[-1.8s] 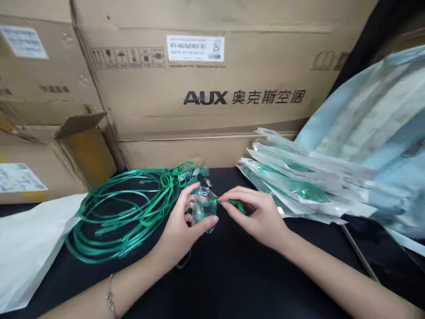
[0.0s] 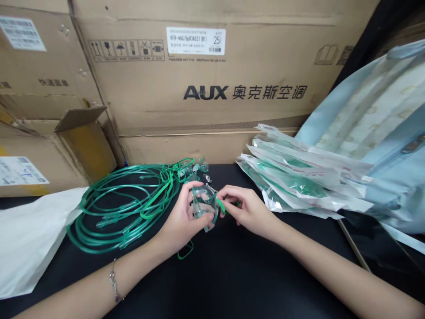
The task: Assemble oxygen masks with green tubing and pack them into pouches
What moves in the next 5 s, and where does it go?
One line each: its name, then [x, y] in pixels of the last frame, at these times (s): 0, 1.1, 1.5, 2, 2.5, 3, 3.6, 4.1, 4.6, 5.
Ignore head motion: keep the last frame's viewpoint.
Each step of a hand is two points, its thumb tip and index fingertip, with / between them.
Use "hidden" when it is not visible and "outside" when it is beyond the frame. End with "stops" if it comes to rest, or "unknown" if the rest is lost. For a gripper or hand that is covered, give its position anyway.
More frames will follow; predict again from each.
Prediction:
clear oxygen mask with green strap: [204, 203] [206, 200] [221, 193] [222, 197] [216, 203] [216, 203] [215, 200] [212, 207] [215, 210] [214, 211]
left hand: [216, 213]/[202, 186] [220, 216]/[205, 173] [181, 225]/[194, 246] [194, 223]/[212, 231] [190, 202]/[201, 203] [196, 207]/[202, 212] [200, 204]/[197, 196] [193, 208]/[197, 214] [202, 212]/[207, 213] [203, 210]/[200, 207]
right hand: [218, 202]/[216, 206] [216, 198]/[216, 201] [228, 183]/[232, 189] [227, 184]/[230, 189] [219, 194]/[212, 189] [218, 193]/[215, 188] [217, 192]/[219, 186] [212, 197]/[216, 193] [209, 204]/[207, 196] [210, 208]/[205, 198]

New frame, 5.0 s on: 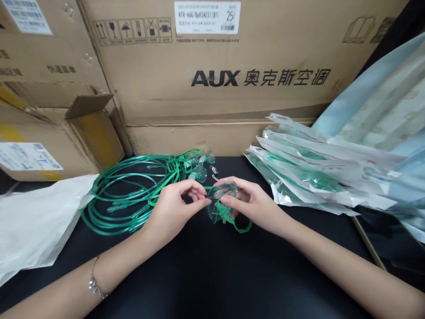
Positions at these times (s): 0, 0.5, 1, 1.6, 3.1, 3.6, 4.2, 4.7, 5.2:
clear oxygen mask with green strap: [222, 202] [222, 204] [223, 207] [226, 207] [212, 196] [211, 204] [205, 202] [208, 196] [211, 198]
left hand: [210, 200]/[207, 197] [208, 203]/[212, 202] [204, 202]/[208, 208] [210, 207]/[215, 203] [204, 193]/[202, 199] [210, 199]/[213, 201] [208, 198]/[206, 194] [202, 184]/[207, 188] [202, 189]/[203, 189]
right hand: [217, 199]/[213, 188] [221, 190]/[212, 183] [226, 192]/[217, 194] [227, 192]/[218, 191] [220, 195]/[225, 187] [218, 206]/[217, 205] [233, 206]/[210, 204] [221, 194]/[214, 185] [217, 212]/[213, 193]

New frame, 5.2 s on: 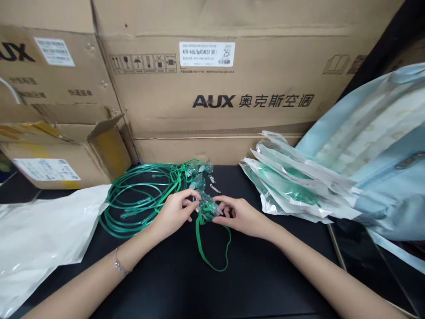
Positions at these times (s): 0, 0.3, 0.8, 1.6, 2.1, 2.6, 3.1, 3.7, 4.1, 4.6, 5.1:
green oxygen tube: hidden hidden hidden hidden hidden hidden hidden hidden [154, 192] [152, 161] [166, 129]
left hand: [201, 201]/[202, 200] [199, 200]/[200, 195] [189, 243]/[195, 210] [191, 248]/[198, 221] [190, 249]/[199, 221] [191, 249]/[199, 222] [191, 248]/[199, 221] [156, 192]/[158, 184] [157, 189]/[158, 189] [135, 137]/[137, 137] [140, 87]/[150, 91]
right hand: [212, 220]/[210, 203] [211, 212]/[215, 191] [235, 237]/[225, 208] [235, 239]/[224, 218] unknown

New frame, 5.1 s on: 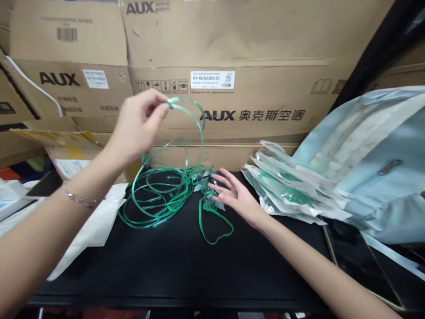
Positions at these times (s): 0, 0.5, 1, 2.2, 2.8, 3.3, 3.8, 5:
green oxygen tube: [183, 137] [193, 195] [195, 187] [224, 171] [208, 180] [196, 184] [202, 160] [285, 139]
left hand: [168, 109]/[173, 111] [197, 187]/[200, 187] [179, 168]/[179, 167] [167, 185]/[161, 183] [158, 181]/[155, 181] [161, 157]/[159, 157] [185, 122]/[186, 120] [167, 183]/[170, 183]
right hand: [218, 193]/[218, 168] [207, 180]/[209, 169] [220, 179]/[215, 162] [282, 149]/[272, 135] [256, 173]/[252, 164] [237, 190]/[233, 182] [188, 189]/[194, 181] [302, 121]/[298, 111]

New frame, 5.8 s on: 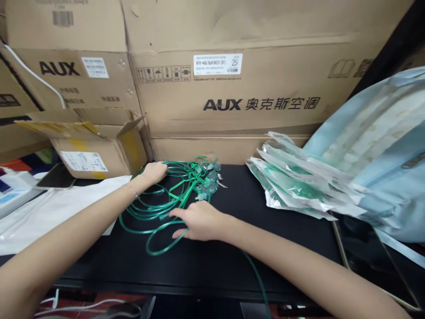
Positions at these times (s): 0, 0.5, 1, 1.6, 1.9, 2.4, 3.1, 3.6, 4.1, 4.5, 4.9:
green oxygen tube: [183, 232] [223, 220] [259, 174] [232, 150] [235, 161] [269, 145] [270, 140] [255, 159] [226, 220] [226, 238] [229, 230]
left hand: [167, 176]/[167, 171] [162, 172]/[168, 172] [174, 179]/[182, 179] [218, 115]/[217, 125] [248, 143]/[246, 142] [192, 191]/[192, 182] [194, 167]/[191, 170] [209, 171]/[209, 179] [186, 152]/[189, 148] [190, 159]/[187, 151] [210, 183]/[208, 181]
right hand: [174, 234]/[173, 216] [207, 208]/[208, 213] [248, 168]/[246, 180] [217, 167]/[220, 169] [207, 171]/[210, 172] [266, 140]/[270, 144] [276, 142]/[290, 143] [257, 153]/[263, 159] [235, 215]/[222, 208] [253, 201]/[231, 205] [232, 168]/[224, 169]

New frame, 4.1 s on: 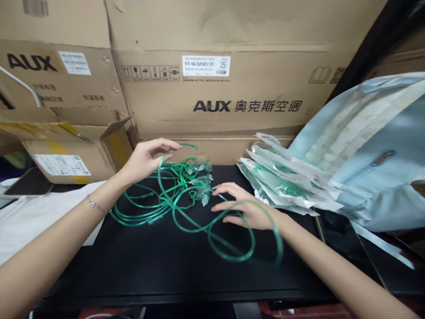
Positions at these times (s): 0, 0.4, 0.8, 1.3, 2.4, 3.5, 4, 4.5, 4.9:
clear oxygen mask with green strap: [203, 191] [203, 191] [203, 191] [203, 191] [197, 161] [195, 169] [191, 177] [193, 182] [194, 186]
green oxygen tube: [216, 222] [216, 241] [219, 231] [216, 228] [217, 228] [216, 228] [217, 230] stops
left hand: [175, 154]/[179, 150] [179, 161]/[176, 153] [200, 185]/[198, 183] [193, 178]/[195, 179] [197, 161]/[194, 165] [198, 171]/[189, 153] [200, 177]/[189, 169] [201, 180]/[191, 175] [199, 180]/[189, 179]
right hand: [226, 216]/[212, 210] [243, 201]/[221, 206] [222, 170]/[214, 170] [224, 177]/[219, 178] [215, 185]/[207, 183] [209, 189]/[211, 202] [205, 196]/[211, 210] stops

